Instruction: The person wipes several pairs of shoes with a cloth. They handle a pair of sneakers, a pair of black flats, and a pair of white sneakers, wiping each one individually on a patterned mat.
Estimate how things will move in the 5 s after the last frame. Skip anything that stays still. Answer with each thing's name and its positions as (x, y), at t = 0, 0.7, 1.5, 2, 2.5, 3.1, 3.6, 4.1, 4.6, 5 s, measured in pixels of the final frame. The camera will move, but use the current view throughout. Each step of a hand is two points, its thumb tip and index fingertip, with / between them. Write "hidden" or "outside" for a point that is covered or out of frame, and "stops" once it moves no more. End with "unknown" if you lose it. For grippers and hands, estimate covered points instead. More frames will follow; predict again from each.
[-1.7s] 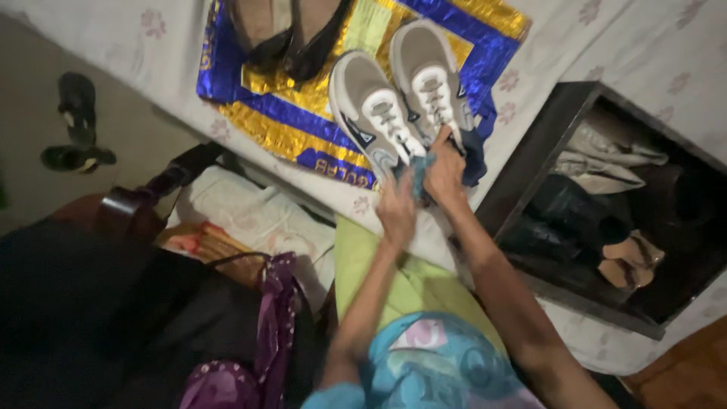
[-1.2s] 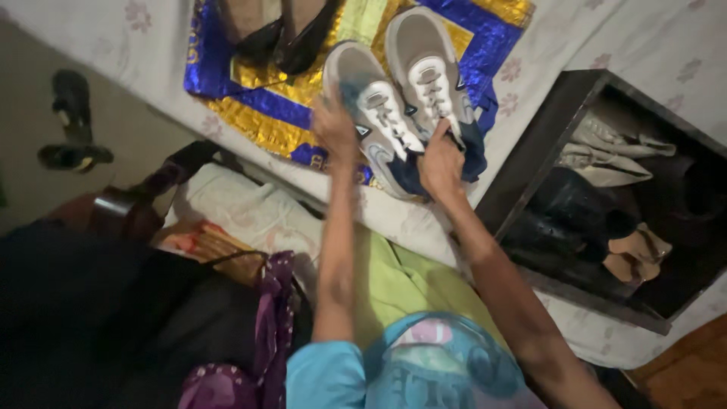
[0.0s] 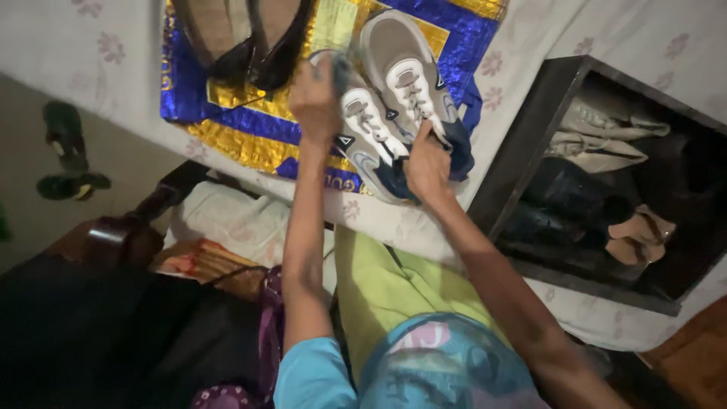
small blue cloth: (336, 70) (379, 58) (458, 103) (413, 2) outside outside outside (442, 28) hidden hidden
grey and navy sneaker: (366, 131) (384, 94) stops
grey and navy sneaker: (413, 91) (417, 82) (435, 64) (428, 107) (433, 97) (440, 93) (464, 85) (384, 36) (374, 63) (363, 66)
left hand: (348, 89)/(342, 69) (374, 82)/(369, 58) (429, 113)/(437, 90) (418, 47)/(420, 25) (422, 63)/(429, 48) (422, 32)/(423, 25) outside (429, 67)/(443, 46) (437, 112)/(441, 108) (447, 110)/(449, 109)
right hand: (413, 155)/(431, 125) (407, 151)/(431, 115) (458, 137)/(461, 132) (478, 115)/(464, 139) (492, 115)/(475, 136) (498, 117)/(480, 133) (481, 98)/(487, 124) (394, 133)/(395, 124) (376, 122)/(374, 115) (371, 140)/(373, 138)

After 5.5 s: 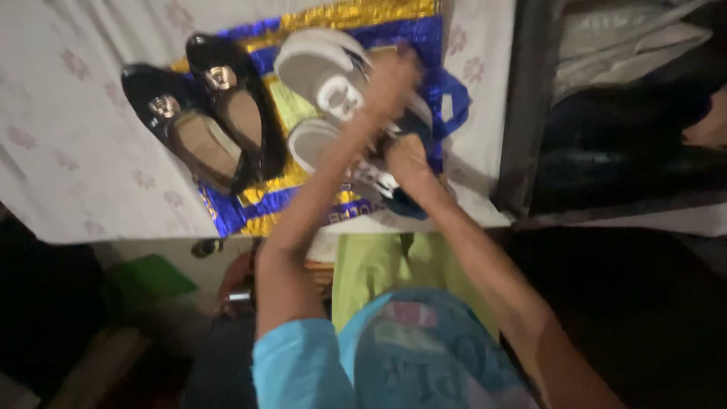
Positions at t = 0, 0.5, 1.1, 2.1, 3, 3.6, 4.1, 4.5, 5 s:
small blue cloth: hidden hidden (351, 100) hidden hidden (273, 156) (321, 173) (346, 172) (401, 201)
grey and navy sneaker: (358, 168) (358, 168) (358, 168) (344, 204) (351, 205) (349, 208) (349, 200) (353, 188) (354, 190)
grey and navy sneaker: (346, 91) (359, 110) (340, 109) (387, 149) stops
left hand: (398, 83)/(403, 74) (362, 70)/(367, 53) (359, 120)/(354, 106) (381, 200)/(381, 191) (399, 193)/(399, 191) (293, 172)/(278, 169) (338, 178)/(330, 168) (369, 188)/(346, 184) (404, 201)/(386, 197)
right hand: (377, 153)/(378, 143) (388, 159)/(388, 161) (383, 164)/(381, 161) (364, 227)/(374, 207) (368, 232)/(376, 214) (383, 232)/(384, 207) (398, 219)/(402, 205) (402, 206)/(405, 190) (404, 200)/(413, 192)

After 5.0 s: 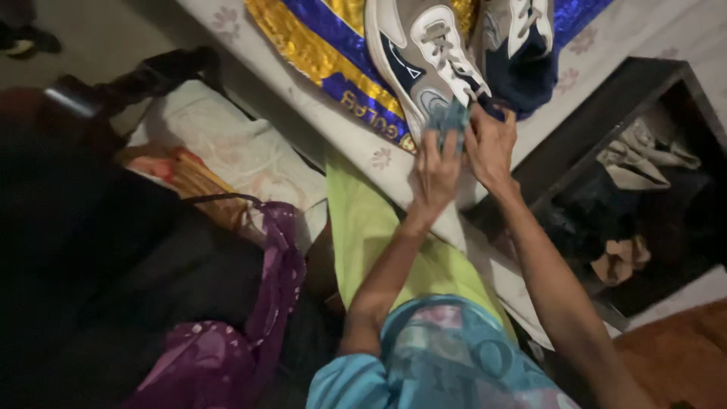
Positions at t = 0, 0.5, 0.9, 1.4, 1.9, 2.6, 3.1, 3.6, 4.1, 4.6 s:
small blue cloth: (448, 119) (426, 94) (428, 91) (424, 62) (420, 30) (422, 66) (431, 36) (404, 71) (477, 98) (487, 207)
grey and navy sneaker: (429, 62) (430, 59) (433, 52) (435, 71) (452, 59) (467, 39) (471, 23) outside stops
off-white canvas sneaker: (632, 168) (632, 168) (632, 168) (632, 168) (632, 168) (632, 168) (632, 168) (632, 168) (632, 168) (571, 129)
left hand: (447, 122)/(439, 102) (424, 108)/(414, 82) (425, 108)/(414, 84) (390, 53)/(375, 29) (421, 87)/(410, 58) (434, 76)/(425, 65) (442, 46)/(427, 32) (412, 63)/(392, 44) (488, 89)/(475, 69) (494, 202)/(484, 189)
right hand: (457, 119)/(466, 119) (451, 119)/(462, 120) (450, 117)/(460, 120) (444, 123)/(454, 126) (445, 117)/(454, 119) (454, 110)/(465, 104) (488, 96)/(537, 67) (520, 92)/(538, 61) (628, 204)/(643, 193) (608, 159)/(612, 145)

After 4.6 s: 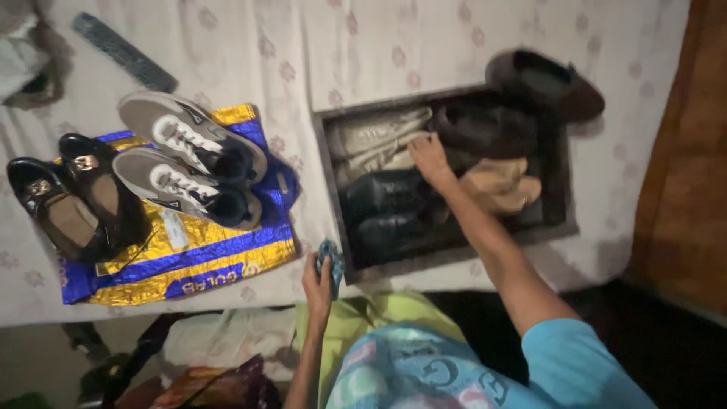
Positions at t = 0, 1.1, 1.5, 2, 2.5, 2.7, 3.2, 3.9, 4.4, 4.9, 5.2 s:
small blue cloth: (329, 264) (201, 282) (202, 257) (171, 231) (188, 226) (194, 225) (210, 221) (188, 242) (230, 260) (226, 254) (224, 253)
off-white canvas sneaker: (381, 159) (166, 307) (175, 261) (213, 243) (226, 247) (217, 243) (228, 241) (219, 248) (212, 245) (212, 254) (208, 248)
left hand: (325, 259)/(321, 255) (190, 284)/(188, 279) (188, 259)/(177, 253) (177, 237)/(173, 229) (212, 241)/(209, 230) (237, 239)/(238, 231) (227, 237)/(227, 231) (197, 258)/(184, 239) (230, 272)/(213, 261) (221, 261)/(209, 258) (221, 262)/(209, 258)
right hand: (417, 155)/(410, 146) (226, 335)/(213, 329) (218, 281)/(211, 280) (250, 272)/(233, 263) (257, 276)/(243, 268) (257, 278)/(246, 272) (261, 279)/(250, 268) (256, 270)/(246, 263) (258, 264)/(245, 256) (253, 263)/(249, 257) (244, 259)/(234, 257)

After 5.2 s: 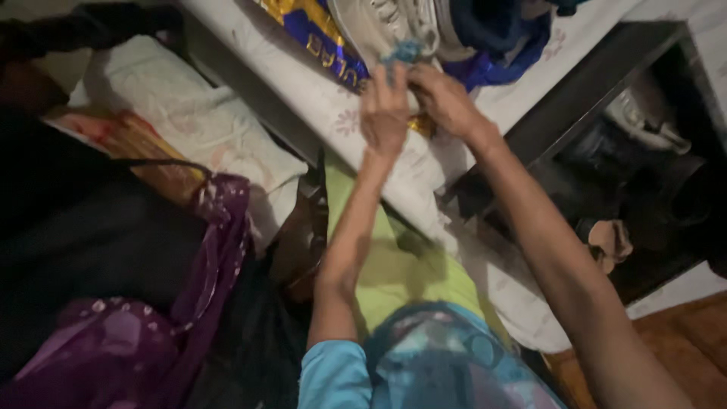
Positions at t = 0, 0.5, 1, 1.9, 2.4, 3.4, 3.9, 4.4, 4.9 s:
small blue cloth: (403, 57) (413, 163) (407, 51) outside (436, 32) hidden hidden outside outside
off-white canvas sneaker: (386, 25) (404, 48) (396, 20) (384, 29) (374, 11) (329, 22) (332, 33) (339, 44) (332, 32)
left hand: (381, 62)/(380, 40) (402, 162)/(401, 144) (406, 64)/(407, 37) outside (425, 33)/(433, 23) (361, 19)/(375, 8) (390, 58)/(396, 53) outside (373, 13)/outside
right hand: (413, 89)/(402, 73) (420, 89)/(411, 69) (430, 91)/(424, 80) (420, 108)/(404, 83) (397, 105)/(388, 80) (358, 119)/(355, 90) (356, 129)/(351, 94) (350, 123)/(346, 86) (345, 119)/(345, 84)

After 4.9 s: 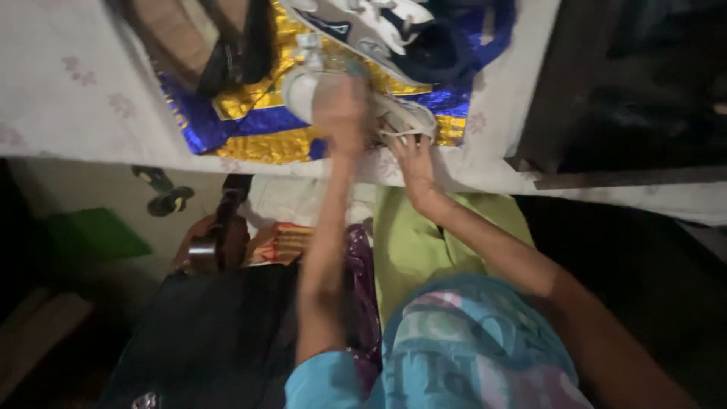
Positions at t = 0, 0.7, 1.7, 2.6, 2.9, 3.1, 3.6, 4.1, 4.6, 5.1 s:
small blue cloth: (356, 72) (343, 75) hidden hidden outside (699, 88) (565, 118) hidden hidden hidden
pair of black buckled flats: (199, 40) (199, 40) (234, 16) outside outside outside outside hidden hidden hidden
off-white canvas sneaker: (366, 108) (370, 105) (369, 99) (348, 89) (348, 89) (348, 89) (348, 89) (358, 102) (357, 102) (315, 97)
off-white canvas sneaker: outside outside outside outside outside outside outside outside (274, 97) (283, 56)
left hand: (381, 105)/(380, 86) (360, 107)/(353, 100) (262, 38)/(248, 41) (684, 151)/(704, 118) outside outside (562, 130)/(556, 112) (324, 102)/(277, 80) (287, 94)/(288, 76) (266, 100)/(258, 83)
right hand: (409, 160)/(394, 137) (414, 156)/(399, 134) (421, 138)/(403, 124) outside outside outside outside outside (344, 117)/(327, 102) (342, 97)/(334, 88)

